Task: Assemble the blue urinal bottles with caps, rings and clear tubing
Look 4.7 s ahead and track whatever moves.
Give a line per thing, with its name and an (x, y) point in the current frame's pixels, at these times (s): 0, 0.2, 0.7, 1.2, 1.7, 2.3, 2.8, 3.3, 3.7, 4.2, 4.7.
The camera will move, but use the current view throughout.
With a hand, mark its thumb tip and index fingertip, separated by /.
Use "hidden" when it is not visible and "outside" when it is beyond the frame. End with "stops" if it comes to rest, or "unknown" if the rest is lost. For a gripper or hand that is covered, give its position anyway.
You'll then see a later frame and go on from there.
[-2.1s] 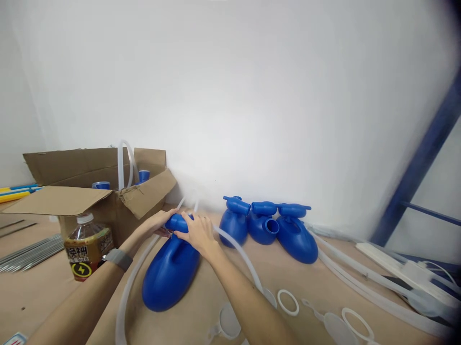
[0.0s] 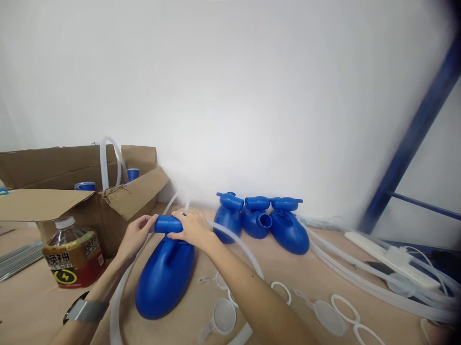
blue urinal bottle: (165, 272) (166, 272) (164, 263) (169, 273) (170, 273) (170, 273) (172, 273) (171, 273) (171, 271) (172, 268) (178, 270)
clear flexible tube: (117, 297) (117, 297) (117, 297) (205, 224) (203, 216) (231, 240) (228, 239) (230, 235) (231, 237) (235, 242) (230, 239)
small white ring: (154, 224) (153, 225) (204, 260) (226, 269) stops
left hand: (158, 213)/(155, 224) (161, 211)/(161, 223) (205, 261)/(200, 274) (178, 209)/(173, 209) (184, 210)/(177, 222) (182, 209)/(178, 220) (181, 209)/(178, 219) (180, 208)/(178, 218) (181, 209)/(177, 220) (176, 209)/(170, 221) (183, 210)/(185, 213)
right hand: (166, 236)/(171, 214) (167, 237)/(171, 215) (167, 240)/(169, 216) (196, 212)/(194, 218) (196, 218)/(198, 221) (197, 216)/(197, 218) (200, 214)/(198, 217) (200, 219)/(199, 217) (181, 229)/(188, 212) (187, 226)/(197, 227) (184, 242)/(189, 217)

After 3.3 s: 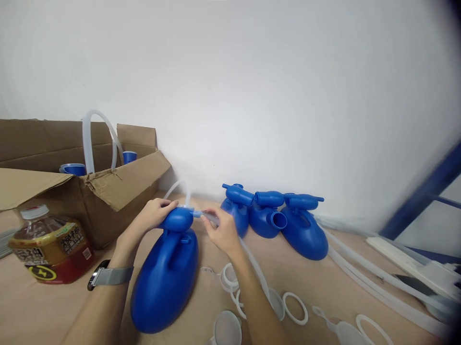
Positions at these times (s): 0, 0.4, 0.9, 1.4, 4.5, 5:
clear flexible tube: (256, 268) (255, 269) (256, 268) (252, 269) (129, 214) (128, 233)
left hand: (179, 201)/(177, 211) (180, 201)/(176, 214) (174, 201)/(167, 214) (182, 203)/(185, 206) (183, 226)/(192, 204) (179, 200)/(182, 207)
right hand: (202, 215)/(201, 213) (179, 226)/(188, 206) (186, 221)/(198, 223) (182, 241)/(190, 211) unknown

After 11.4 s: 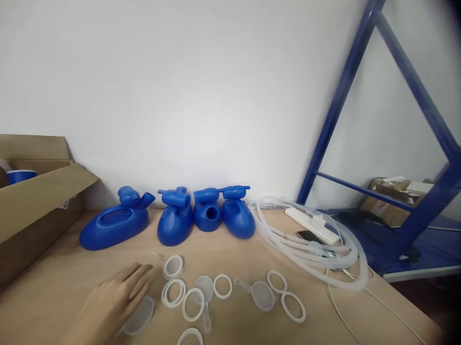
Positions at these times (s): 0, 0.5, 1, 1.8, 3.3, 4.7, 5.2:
blue urinal bottle: (238, 216) (238, 216) (238, 216) (238, 216) (244, 283) hidden (233, 291)
clear cap with tab: (139, 315) (139, 315) (142, 303) (132, 281) (120, 287) stops
small white ring: (174, 292) (174, 292) (174, 292) (174, 292) (170, 270) hidden (208, 246)
white ring: (277, 282) (277, 282) (277, 282) (221, 265) (193, 277) stops
large white ring: (293, 307) (293, 307) (292, 318) outside outside hidden hidden
left hand: (145, 277)/(151, 271) (125, 299)/(143, 276) (143, 341)/(159, 296) (136, 292)/(141, 268) (182, 267)/(186, 243) (236, 300)/(254, 252) (201, 209)/(228, 216)

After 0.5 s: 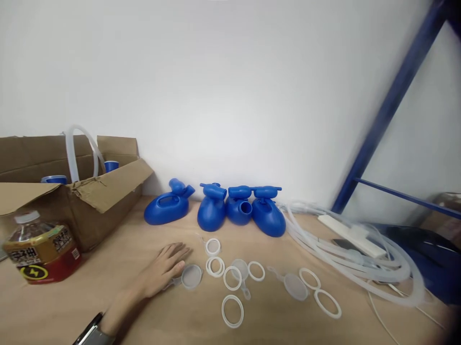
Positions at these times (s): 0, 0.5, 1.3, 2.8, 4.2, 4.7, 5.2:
blue urinal bottle: (268, 214) (268, 214) (268, 214) (277, 267) hidden (268, 270) (269, 276)
clear cap with tab: (191, 276) (192, 267) (182, 251) stops
small white ring: (215, 265) (215, 265) (215, 265) (216, 245) hidden (246, 230) (245, 229)
white ring: (310, 278) (310, 278) (254, 250) (251, 239) stops
large white ring: (328, 304) (326, 302) (286, 294) (286, 294) hidden hidden hidden
left hand: (180, 261)/(190, 248) (194, 294)/(204, 265) (185, 260)/(186, 243) (225, 243)/(226, 226) (275, 273)/(291, 238) (242, 199)/(263, 209) (182, 255)/(181, 244)

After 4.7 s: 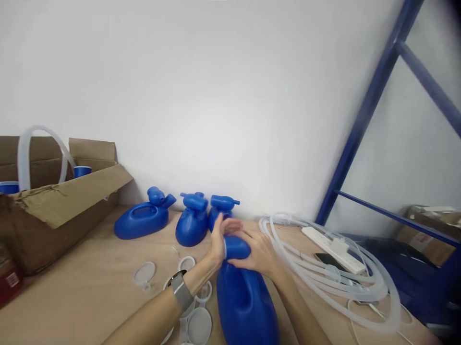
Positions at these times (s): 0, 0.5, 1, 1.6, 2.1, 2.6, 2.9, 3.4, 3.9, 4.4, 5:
blue urinal bottle: (246, 296) (246, 303) (246, 302) (248, 304) (250, 307) (251, 296) (248, 291) stops
clear cap with tab: (144, 273) (147, 271) (181, 248) (225, 252) (232, 260) (230, 257) (230, 256) (243, 261) (236, 252) (234, 254) (233, 259)
left hand: (221, 213)/(244, 223) (151, 277)/(152, 263) (174, 254)/(179, 236) (233, 263)/(222, 227) (236, 267)/(233, 230) unknown
right hand: (231, 259)/(230, 235) (231, 259)/(234, 235) (228, 259)/(232, 230) (232, 258)/(235, 235) (233, 271)/(230, 243) (234, 268)/(233, 241) (235, 273)/(233, 243) (237, 270)/(234, 239) (237, 272)/(237, 241) stops

